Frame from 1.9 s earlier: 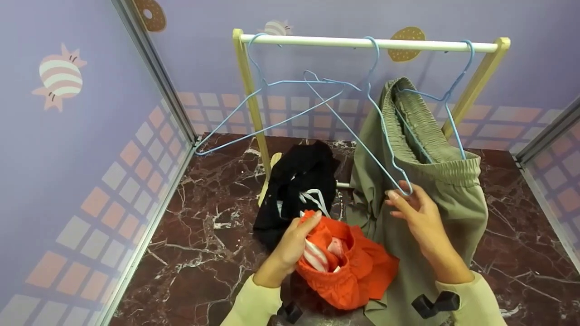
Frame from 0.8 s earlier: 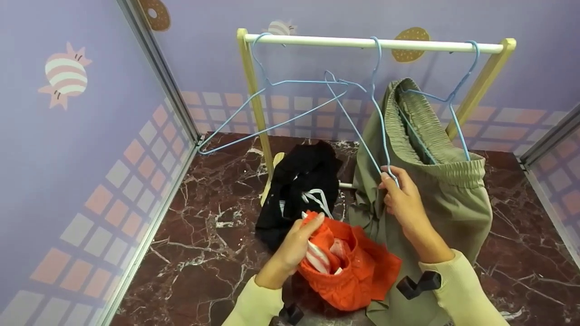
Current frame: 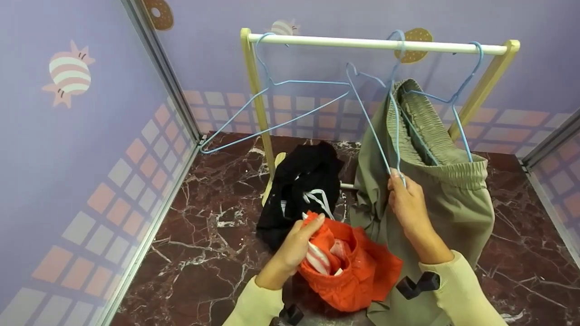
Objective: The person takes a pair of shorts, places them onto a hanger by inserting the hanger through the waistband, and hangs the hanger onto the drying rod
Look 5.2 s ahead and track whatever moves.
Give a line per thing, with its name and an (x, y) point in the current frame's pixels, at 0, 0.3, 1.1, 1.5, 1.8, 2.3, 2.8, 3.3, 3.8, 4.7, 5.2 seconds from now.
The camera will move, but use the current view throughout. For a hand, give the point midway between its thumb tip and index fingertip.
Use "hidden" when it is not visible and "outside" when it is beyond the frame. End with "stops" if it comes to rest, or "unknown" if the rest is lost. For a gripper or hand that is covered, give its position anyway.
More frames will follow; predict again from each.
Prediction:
orange shorts: (350, 267) (350, 267) (351, 267) (351, 267) (349, 265) (342, 261) (339, 263) (336, 260) (336, 258) (330, 253) (326, 253)
blue wire hanger: (382, 110) (385, 110) (397, 112) (404, 116) (407, 118) (407, 119) (414, 124) (407, 140) (407, 157) (389, 180) (378, 195)
left hand: (325, 221) (325, 221) (326, 222) (325, 220) (315, 225) (301, 225) (301, 218) (295, 203) (289, 204) (278, 195) (275, 189)
right hand: (388, 177) (391, 178) (399, 180) (405, 186) (409, 192) (411, 194) (417, 196) (425, 208) (433, 220) (434, 237) (438, 248)

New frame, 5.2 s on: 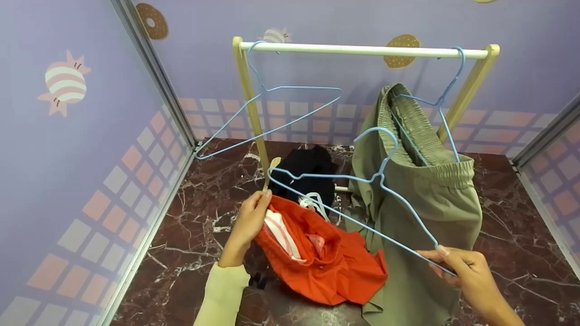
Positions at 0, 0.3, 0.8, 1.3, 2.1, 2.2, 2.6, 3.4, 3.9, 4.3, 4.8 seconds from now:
orange shorts: (321, 254) (319, 254) (320, 254) (322, 255) (326, 258) (326, 258) (328, 261) (329, 264) stops
blue wire hanger: (370, 197) (366, 209) (360, 223) (348, 223) (334, 223) (333, 223) (326, 225) (326, 226) (324, 223) stops
left hand: (269, 192) (263, 192) (267, 188) (277, 190) (288, 195) (289, 195) (296, 199) (313, 218) (303, 216) stops
right hand: (429, 247) (433, 252) (431, 255) (420, 255) (407, 257) (405, 257) (398, 257) (400, 250) (402, 239) (382, 243) (353, 260)

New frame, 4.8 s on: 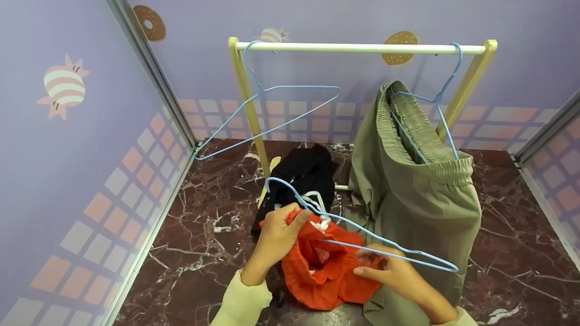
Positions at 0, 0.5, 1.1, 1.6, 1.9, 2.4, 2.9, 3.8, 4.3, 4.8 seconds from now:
orange shorts: (328, 266) (326, 267) (325, 267) (325, 267) (326, 267) (329, 265) (336, 260) (343, 256) (349, 252) (347, 252)
left hand: (299, 216) (302, 217) (302, 219) (302, 218) (300, 217) (294, 215) (295, 212) (289, 213) (287, 215) (285, 218)
right hand: (353, 259) (341, 250) (340, 251) (345, 250) (351, 249) (357, 245) (365, 237) (384, 234) (398, 230) (407, 230)

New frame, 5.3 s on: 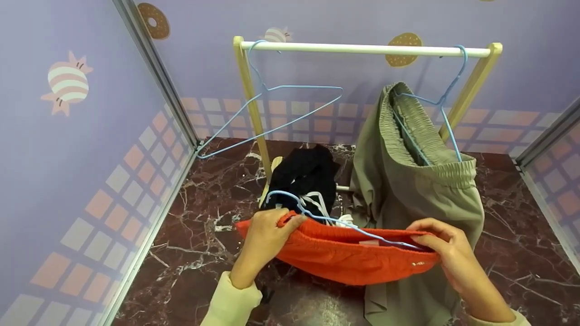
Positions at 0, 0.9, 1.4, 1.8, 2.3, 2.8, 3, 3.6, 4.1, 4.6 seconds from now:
orange shorts: (346, 253) (338, 252) (336, 253) (335, 254) (334, 254) (334, 251) (333, 250) (332, 250) stops
blue wire hanger: (319, 219) (327, 224) (326, 222) (325, 221) (328, 221) (328, 220) (328, 220) (327, 227) (330, 227) (332, 231)
left hand: (290, 221) (302, 225) (298, 222) (297, 221) (295, 217) (292, 217) (289, 217) (278, 216) (282, 216) (285, 218)

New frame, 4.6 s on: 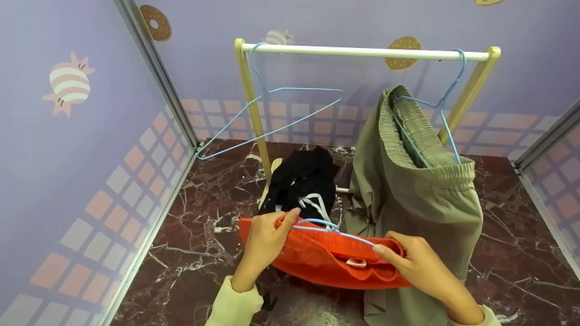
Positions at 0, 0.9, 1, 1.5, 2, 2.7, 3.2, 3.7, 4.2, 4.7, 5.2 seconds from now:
orange shorts: (331, 256) (328, 259) (331, 262) (333, 262) (344, 251) (362, 219) (378, 200) (384, 190) (390, 181) (388, 176) (380, 166)
blue wire hanger: (332, 233) (331, 234) (333, 236) (339, 229) (357, 222) (389, 193) (409, 167) (410, 153) (410, 138) (404, 126) (397, 116)
black shorts with white drawstring: (301, 185) (301, 185) (301, 185) (301, 185) (301, 185) (301, 185) (301, 185) (301, 185) (301, 185) (301, 185) (295, 214)
left hand: (285, 219) (282, 216) (284, 216) (300, 216) (298, 201) (294, 197) (295, 211) (278, 214) (282, 218) (278, 228) (279, 220)
right hand: (377, 247) (376, 271) (375, 268) (379, 270) (397, 266) (410, 242) (420, 228) unknown

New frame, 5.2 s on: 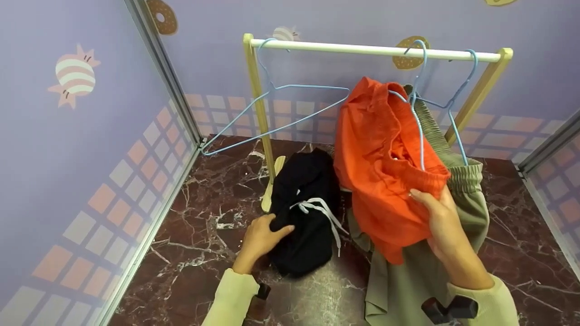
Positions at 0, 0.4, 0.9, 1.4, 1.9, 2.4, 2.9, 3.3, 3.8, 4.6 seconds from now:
orange shorts: (388, 166) (382, 162) (378, 161) (373, 166) (370, 166) (365, 164) stops
blue wire hanger: (408, 115) (402, 109) (394, 109) (387, 113) (386, 113) (384, 113) (381, 109) stops
black shorts with white drawstring: (305, 212) (300, 220) (293, 226) hidden hidden hidden hidden hidden (302, 235) (303, 229)
left hand: (282, 218) (284, 222) (285, 222) (282, 217) (285, 218) (287, 219) (291, 219) (297, 223) (308, 228) (341, 243)
right hand: (410, 174) (403, 166) (397, 163) (392, 165) (390, 174) (382, 193) (376, 229) (355, 237) (339, 234) (334, 225)

